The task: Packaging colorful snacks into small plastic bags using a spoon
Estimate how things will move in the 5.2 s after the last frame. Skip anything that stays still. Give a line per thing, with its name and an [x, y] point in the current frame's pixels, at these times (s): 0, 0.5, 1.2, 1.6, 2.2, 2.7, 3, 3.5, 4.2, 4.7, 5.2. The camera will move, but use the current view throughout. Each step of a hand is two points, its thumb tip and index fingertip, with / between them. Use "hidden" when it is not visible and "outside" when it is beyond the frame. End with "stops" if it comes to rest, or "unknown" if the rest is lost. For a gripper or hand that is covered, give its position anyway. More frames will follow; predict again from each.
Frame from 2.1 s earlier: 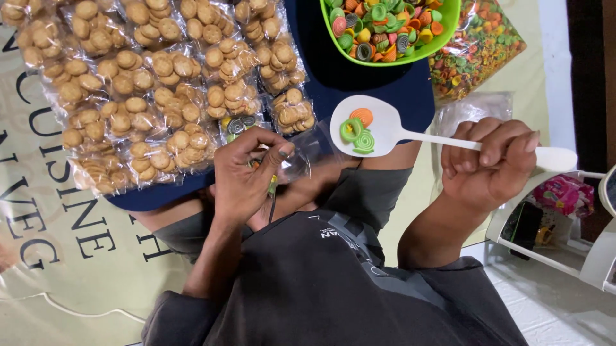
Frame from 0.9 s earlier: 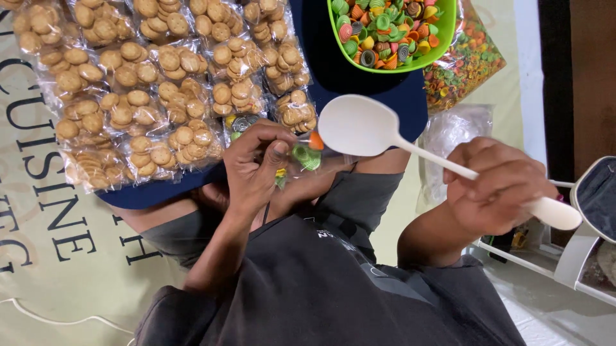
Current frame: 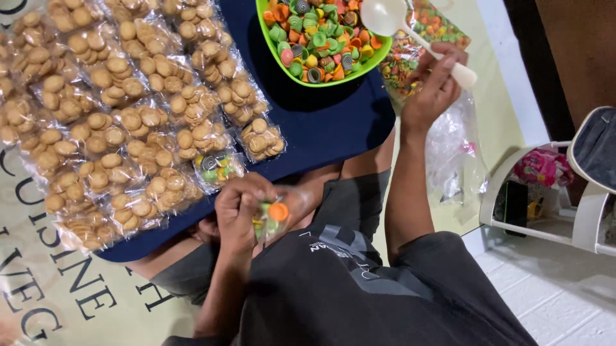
white plastic spoon: [414, 36] [383, 42] [375, 47] [385, 44] [376, 45] [377, 45] [376, 47] [382, 44] [389, 45] [396, 51] [386, 109]
small clear bag of colorful snacks: [274, 214] [280, 209] [280, 204] [279, 203] [279, 201] [275, 199] [276, 200] [272, 201] [268, 196] [266, 188] [262, 171]
left hand: [253, 194]/[260, 194] [264, 187]/[272, 193] [270, 187]/[273, 190] [265, 183]/[273, 190] [265, 182]/[273, 189] [259, 182]/[269, 190] [261, 182]/[270, 189] [255, 184]/[265, 191] [251, 183]/[258, 185] [248, 173]/[255, 176] [246, 160]/[251, 161]
right hand: [447, 59]/[428, 50] [415, 58]/[398, 57] [407, 62]/[394, 59] [420, 60]/[407, 58] [403, 59]/[392, 58] [406, 60]/[395, 59] [404, 57]/[392, 58] [415, 58]/[401, 55] [423, 57]/[411, 58] [437, 64]/[425, 64] [443, 107]/[432, 112]

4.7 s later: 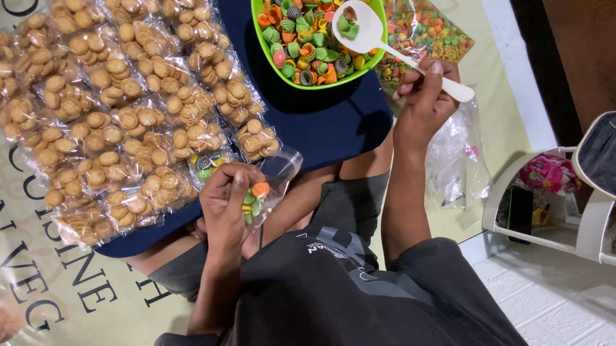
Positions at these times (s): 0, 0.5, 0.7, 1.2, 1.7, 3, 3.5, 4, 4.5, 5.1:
white plastic spoon: [395, 53] [383, 112] [374, 125] [348, 150] [376, 44] [320, 69] stops
small clear bag of colorful snacks: [263, 190] [259, 173] [260, 175] [260, 180] [219, 182] [233, 179] [228, 185] [222, 199] [223, 199] [216, 182]
left hand: [245, 176]/[252, 178] [243, 162]/[249, 163] [245, 162]/[250, 163] [247, 164]/[253, 164] [186, 196]/[194, 181] [229, 171]/[233, 159] [215, 184]/[220, 172] [257, 211]/[240, 187] [249, 211]/[235, 180] [226, 185]/[217, 172]
right hand: [436, 66]/[424, 67] [439, 111]/[428, 115] [429, 121]/[420, 127] [398, 164]/[390, 160] [398, 78]/[400, 73] [276, 176]/[287, 150] [241, 171]/[235, 171] [216, 187]/[214, 183] [210, 196]/[223, 185] [215, 165]/[214, 152]

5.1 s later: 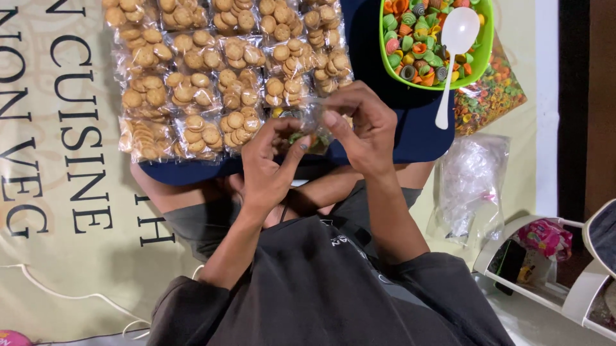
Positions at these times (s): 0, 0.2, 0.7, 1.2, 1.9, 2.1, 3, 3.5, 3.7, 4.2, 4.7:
small clear bag of colorful snacks: [308, 133] [310, 141] [313, 148] [308, 145] [308, 154] [310, 169] [339, 141] [337, 112] [333, 113] [334, 112] [335, 71]
left hand: [312, 140]/[308, 125] [315, 146]/[302, 119] [317, 149]/[312, 130] [302, 136]/[302, 129] [292, 138]/[306, 141] [293, 151]/[302, 145] [322, 170]/[318, 147] [289, 183]/[278, 177] [304, 171]/[288, 171] [284, 185]/[277, 160] [288, 172]/[278, 161]
right hand: [321, 115]/[322, 103] [311, 131]/[318, 119] [345, 105]/[351, 93] [315, 136]/[315, 129] [325, 133]/[313, 135] [329, 146]/[314, 153] [340, 146]/[349, 128] [347, 114]/[356, 104] [348, 114]/[345, 108] [346, 113]/[337, 115] [352, 71]/[345, 71]

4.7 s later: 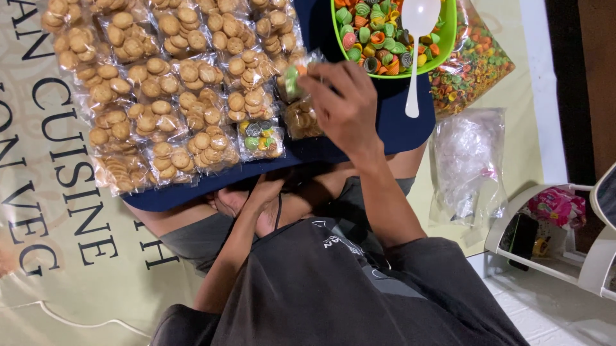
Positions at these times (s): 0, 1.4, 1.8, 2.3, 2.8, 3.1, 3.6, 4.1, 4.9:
small clear bag of colorful snacks: [298, 79] [293, 67] stops
small clear plastic bag: hidden hidden hidden hidden hidden [499, 232] [482, 163] [319, 152] [300, 170]
left hand: [282, 179]/[271, 169] [285, 178]/[289, 184] [285, 182]/[284, 183] [287, 182]/[288, 183] [285, 180]/[285, 179] [289, 176]/[288, 178] [305, 185]/[298, 186] [296, 160]/[295, 143] [282, 156]/[287, 154]
right hand: [309, 81]/[302, 82] [484, 195]/[494, 194] [475, 177]/[475, 173] [482, 200]/[487, 199] [493, 198]/[502, 195] [506, 233]/[504, 228] [498, 162]/[499, 165] [334, 151]/[348, 156] [311, 158]/[317, 149]

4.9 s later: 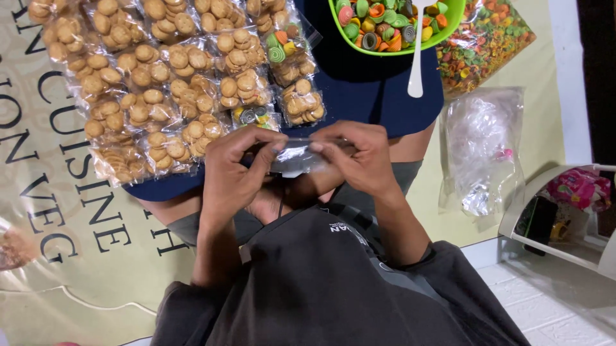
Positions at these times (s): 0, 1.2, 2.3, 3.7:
white plastic spoon: [419, 32] [419, 32] [445, 23] [441, 14]
small clear plastic bag: [300, 157] [337, 142] [335, 177] [331, 200]
left hand: [281, 143]/[286, 140] [326, 143]/[329, 152] [323, 170]/[329, 181] [326, 191]/[325, 196]
right hand: [312, 145]/[318, 134] [366, 132]/[368, 138] [461, 74]/[442, 72] [433, 97]/[440, 98]

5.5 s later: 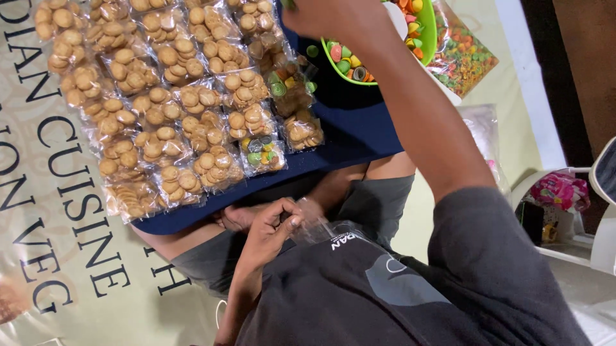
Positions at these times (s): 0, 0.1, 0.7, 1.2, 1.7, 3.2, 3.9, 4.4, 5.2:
small clear plastic bag: [313, 222] [309, 222] [322, 218] [322, 223] [324, 221] [326, 166] [331, 169] [337, 174] [339, 164]
green spiral snack piece: hidden hidden hidden hidden hidden [363, 112] [372, 135] [351, 143] [341, 157]
left hand: [299, 215]/[303, 217] [299, 217]/[301, 217] [312, 214]/[313, 214] [314, 219]/[314, 218] [315, 217]/[316, 219] [310, 163]/[310, 165] [322, 165]/[309, 148] [328, 172]/[315, 160] [325, 173]/[318, 166]
right hand: [294, 27]/[315, 27] [322, 54]/[336, 48] [340, 113]/[331, 76] [321, 93]/[310, 55] [330, 110]/[319, 80] [359, 116]/[356, 106] [365, 151]/[371, 136] [348, 166]/[346, 143] [372, 162]/[378, 154]

